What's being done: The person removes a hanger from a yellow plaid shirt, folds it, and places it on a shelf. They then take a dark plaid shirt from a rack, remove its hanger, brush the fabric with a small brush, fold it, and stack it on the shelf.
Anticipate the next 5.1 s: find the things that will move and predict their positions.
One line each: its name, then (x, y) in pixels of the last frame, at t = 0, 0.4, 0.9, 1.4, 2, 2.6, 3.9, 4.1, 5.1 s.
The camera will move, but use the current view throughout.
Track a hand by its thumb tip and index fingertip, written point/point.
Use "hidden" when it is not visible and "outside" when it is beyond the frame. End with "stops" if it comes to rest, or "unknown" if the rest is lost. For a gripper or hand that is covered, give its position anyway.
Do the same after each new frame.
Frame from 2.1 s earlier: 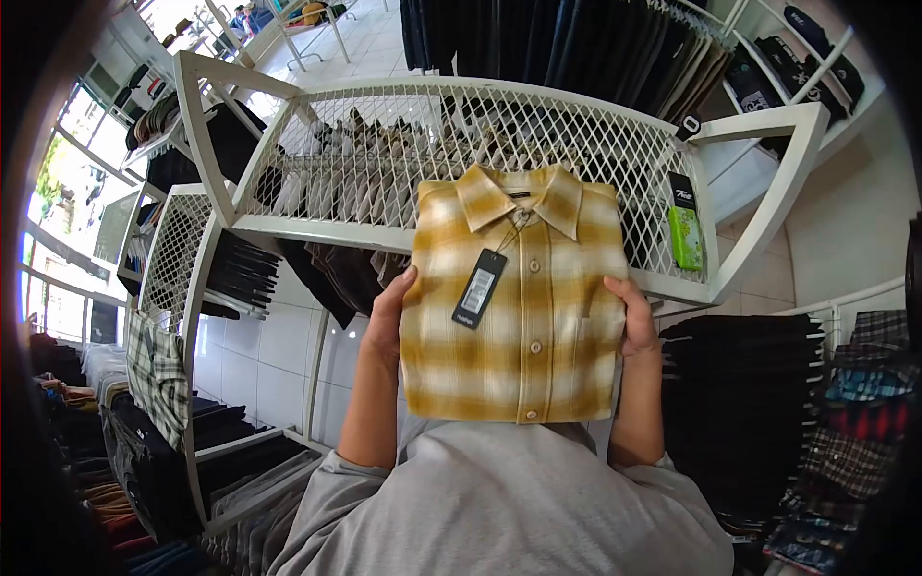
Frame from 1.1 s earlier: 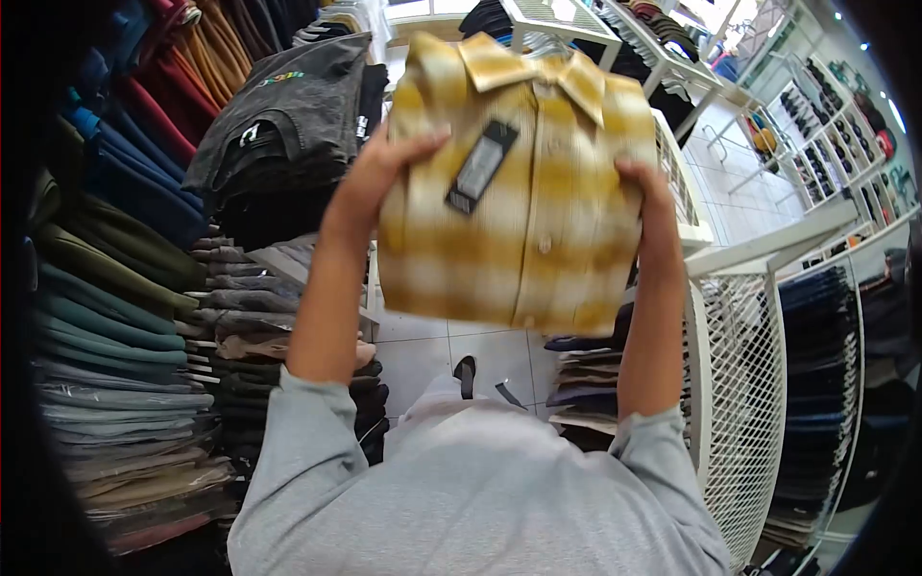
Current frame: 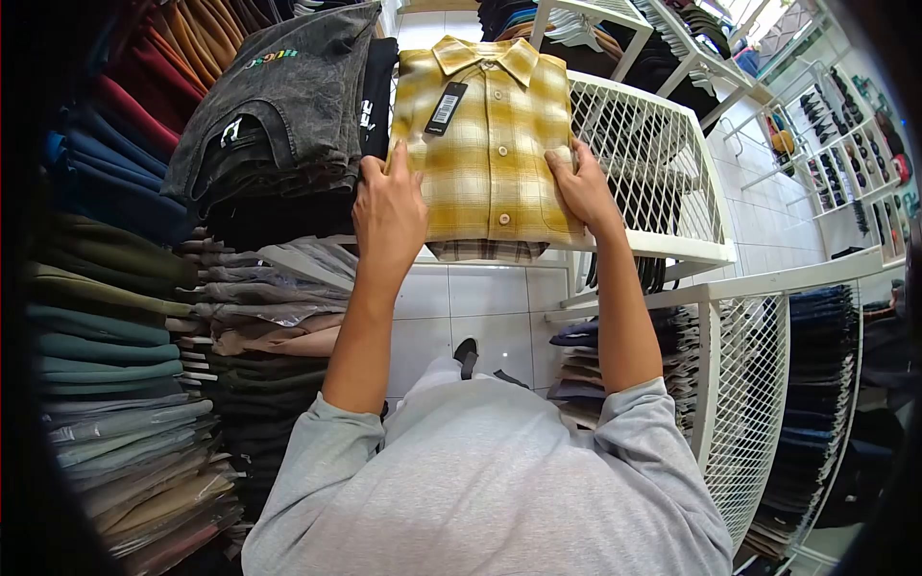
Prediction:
left hand: (417, 172)/(402, 148) (485, 70)/(474, 49) (472, 89)/(458, 69) (493, 241)/(486, 192) (598, 559)/(625, 547) outside unknown
right hand: (548, 152)/(566, 139) (498, 68)/(517, 51) (486, 90)/(510, 65) (547, 258)/(566, 225) outside outside unknown

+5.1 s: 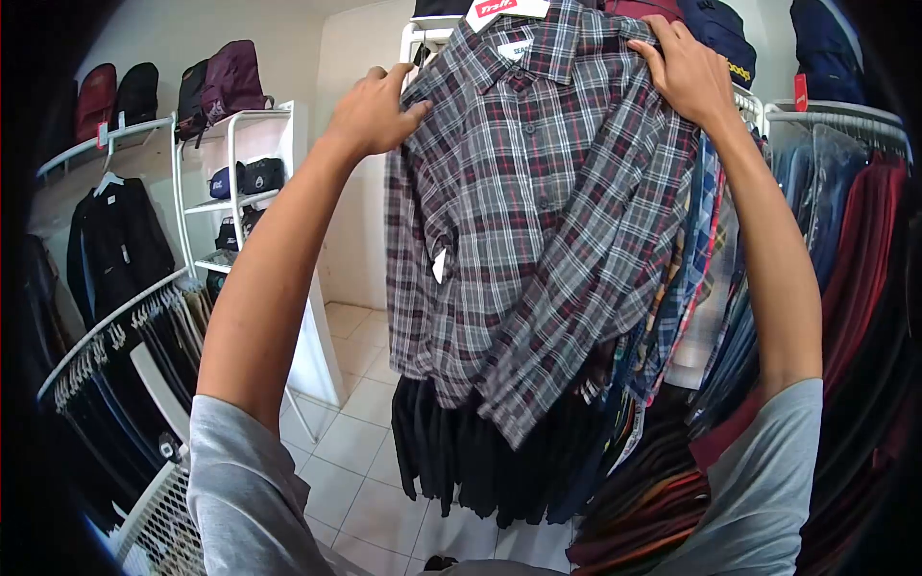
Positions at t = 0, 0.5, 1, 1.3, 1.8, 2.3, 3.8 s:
dark gray plaid shirt: (536, 209) (522, 268) (500, 292) (537, 400) outside outside outside
white hanger with red label: (504, 9) (502, 9) outside (523, 19) hidden (145, 560) (641, 426)
small green brush: (233, 530) (233, 530) (233, 530) (233, 530) (295, 376) (419, 439) (581, 411)
left hand: (424, 108)/(406, 72) (422, 77)/(382, 78) outside outside unknown
right hand: (638, 43)/(650, 22) (626, 71)/(634, 57) (582, 51)/(577, 38) (589, 85)/(568, 61) (277, 284)/(269, 246) (558, 183)/(466, 112) (722, 297)/(702, 199)

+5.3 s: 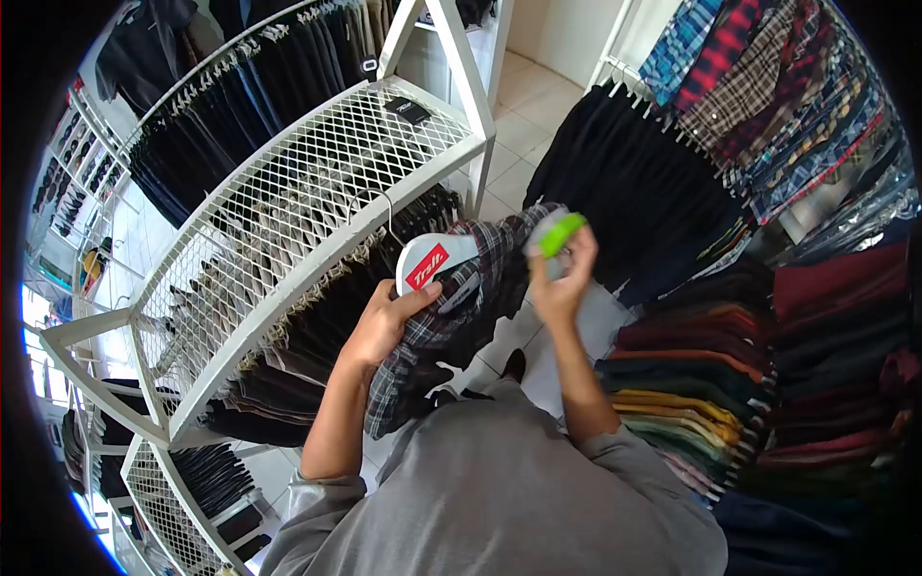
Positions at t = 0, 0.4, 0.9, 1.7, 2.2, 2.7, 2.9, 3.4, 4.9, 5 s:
dark gray plaid shirt: (454, 317) (449, 283) (460, 296) (481, 308) (493, 286) (536, 243) (567, 227) (539, 237) (517, 241) (496, 246)
white hanger with red label: (428, 264) (408, 235) (416, 250) (437, 272) (475, 226) (522, 170) (543, 167) (530, 151) (496, 162) (480, 158)
small green brush: (558, 233) (527, 277) (583, 224) (614, 236) (482, 352) (525, 316) (521, 285) (498, 285) (475, 298) (425, 376)
left hand: (432, 283)/(426, 290) (416, 255)/(409, 249) (425, 270)/(416, 269) (446, 294)/(433, 290) (485, 248)/(477, 260) (529, 191)/(528, 194) (541, 183)/(526, 193) (530, 167)/(516, 170) (503, 181)/(491, 184) (481, 172)/(469, 183)
right hand: (534, 251)/(575, 224) (500, 293)/(553, 255) (549, 245)/(602, 207) (597, 239)/(628, 218) (472, 364)/(487, 323) (506, 317)/(547, 280) (503, 284)/(538, 243) (473, 288)/(495, 252) (456, 296)/(485, 257) (434, 377)/(422, 341)

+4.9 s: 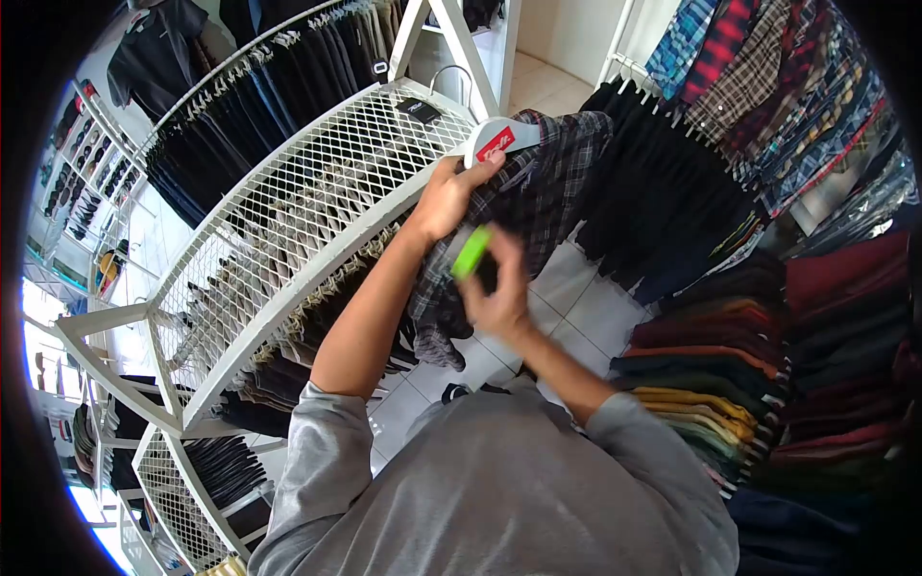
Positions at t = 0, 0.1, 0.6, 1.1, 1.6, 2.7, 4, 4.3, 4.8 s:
dark gray plaid shirt: (519, 216) (500, 224) (502, 226) (514, 260) (528, 273) (554, 265) (584, 286) (585, 318) (629, 239)
white hanger with red label: (496, 143) (481, 142) (487, 150) (492, 187) (488, 191) (511, 203) (604, 211) (614, 231) (605, 133)
small green brush: (471, 252) (427, 343) (431, 346) (608, 205) (623, 237) (669, 246) (613, 312) (660, 245) (532, 281)
left hand: (501, 157)/(493, 165) (481, 151)/(473, 168) (490, 161)/(485, 171) (494, 189)/(476, 203) (480, 184)/(490, 202) (507, 198)/(509, 215) (621, 231)/(598, 211) (618, 235)/(609, 256) (608, 127)/(608, 158)
right hand: (461, 273)/(488, 232) (441, 360)/(430, 321) (448, 363)/(433, 322) (594, 206)/(628, 192) (605, 233)/(644, 231) (653, 242)/(689, 235) (583, 324)/(617, 280) (658, 245)/(684, 230) (511, 296)/(556, 256)

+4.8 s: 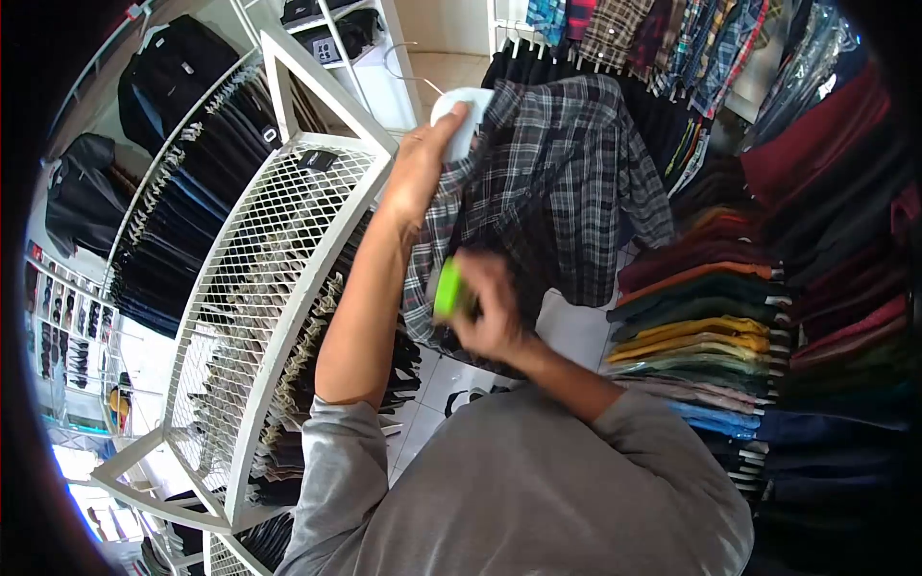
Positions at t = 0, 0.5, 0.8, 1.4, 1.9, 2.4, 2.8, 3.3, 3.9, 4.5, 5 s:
dark gray plaid shirt: (530, 209) (488, 196) (476, 191) (464, 294) (458, 305) (448, 299) (437, 299) (411, 278) (407, 290) (393, 316) (406, 316)
white hanger with red label: (461, 115) (441, 118) (417, 130) (430, 206) (434, 248) (431, 272) (421, 226) (382, 196) (371, 217) (335, 277) (341, 301)
small green brush: (449, 289) (435, 302) (418, 301) (473, 208) (511, 193) (554, 179) (517, 173) (446, 236) (468, 159) (474, 151) (419, 148)
left hand: (459, 109)/(477, 138) (442, 112)/(459, 145) (412, 123)/(436, 156) (425, 203)/(445, 230) (449, 262)/(445, 251) (433, 290)/(436, 261) (429, 240)/(431, 237) (380, 198)/(399, 207) (367, 218)/(391, 232) (331, 279)/(356, 291) (343, 308)/(363, 316)
right hand: (440, 309)/(459, 257) (433, 322)/(435, 274) (424, 309)/(416, 280) (465, 232)/(478, 188) (498, 201)/(514, 157) (547, 183)/(558, 156) (500, 185)/(526, 156) (428, 262)/(449, 214) (448, 171)/(478, 125) (459, 154)/(474, 129) (405, 150)/(409, 125)

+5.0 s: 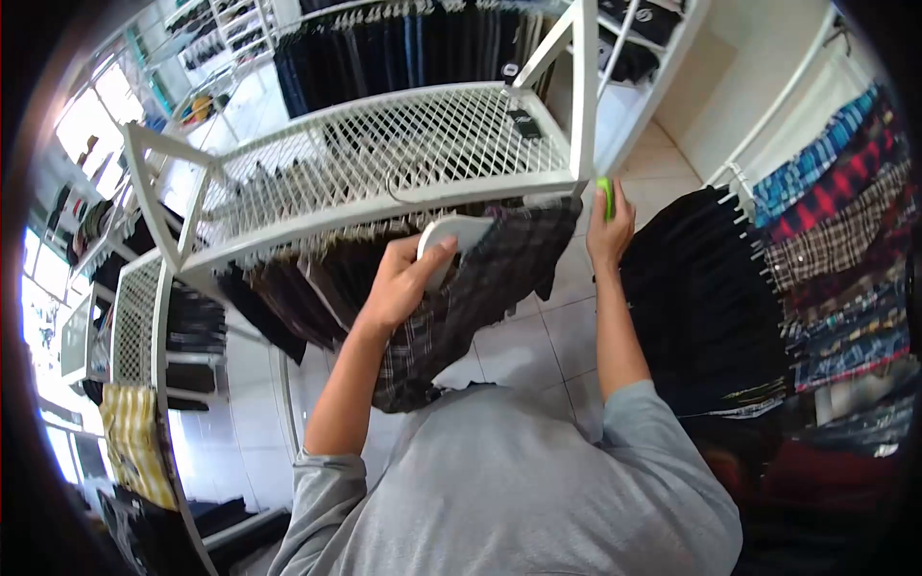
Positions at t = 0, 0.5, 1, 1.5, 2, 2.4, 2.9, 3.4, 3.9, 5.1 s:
dark gray plaid shirt: (483, 295) (476, 310) (553, 318) (669, 324) (626, 306) (422, 288) (249, 198) (305, 125) (334, 165) (329, 160)
white hanger with red label: (452, 235) (456, 258) (596, 227) (685, 245) (634, 239) (418, 155) (229, 37) (288, 0) (333, 78) (333, 88)
small green brush: (605, 197) (517, 138) (530, 145) stops
left hand: (450, 240)/(454, 261) (461, 265)/(465, 273) (616, 241)/(603, 239) (677, 249)/(661, 207) (535, 277)/(528, 207) (311, 252)/(286, 231) (163, 167)/(135, 181) (234, 48)/(214, 66) (286, 111)/(272, 119) (268, 96)/(266, 103)
right hand: (596, 188)/(615, 175) (515, 148)/(520, 129) (579, 320)/(614, 271) (702, 337)/(716, 318) (702, 293)/(720, 282) (529, 207)/(550, 176) (354, 57)/(373, 21) (343, 2)/outside (335, 65)/(348, 66) (314, 71)/(313, 67)

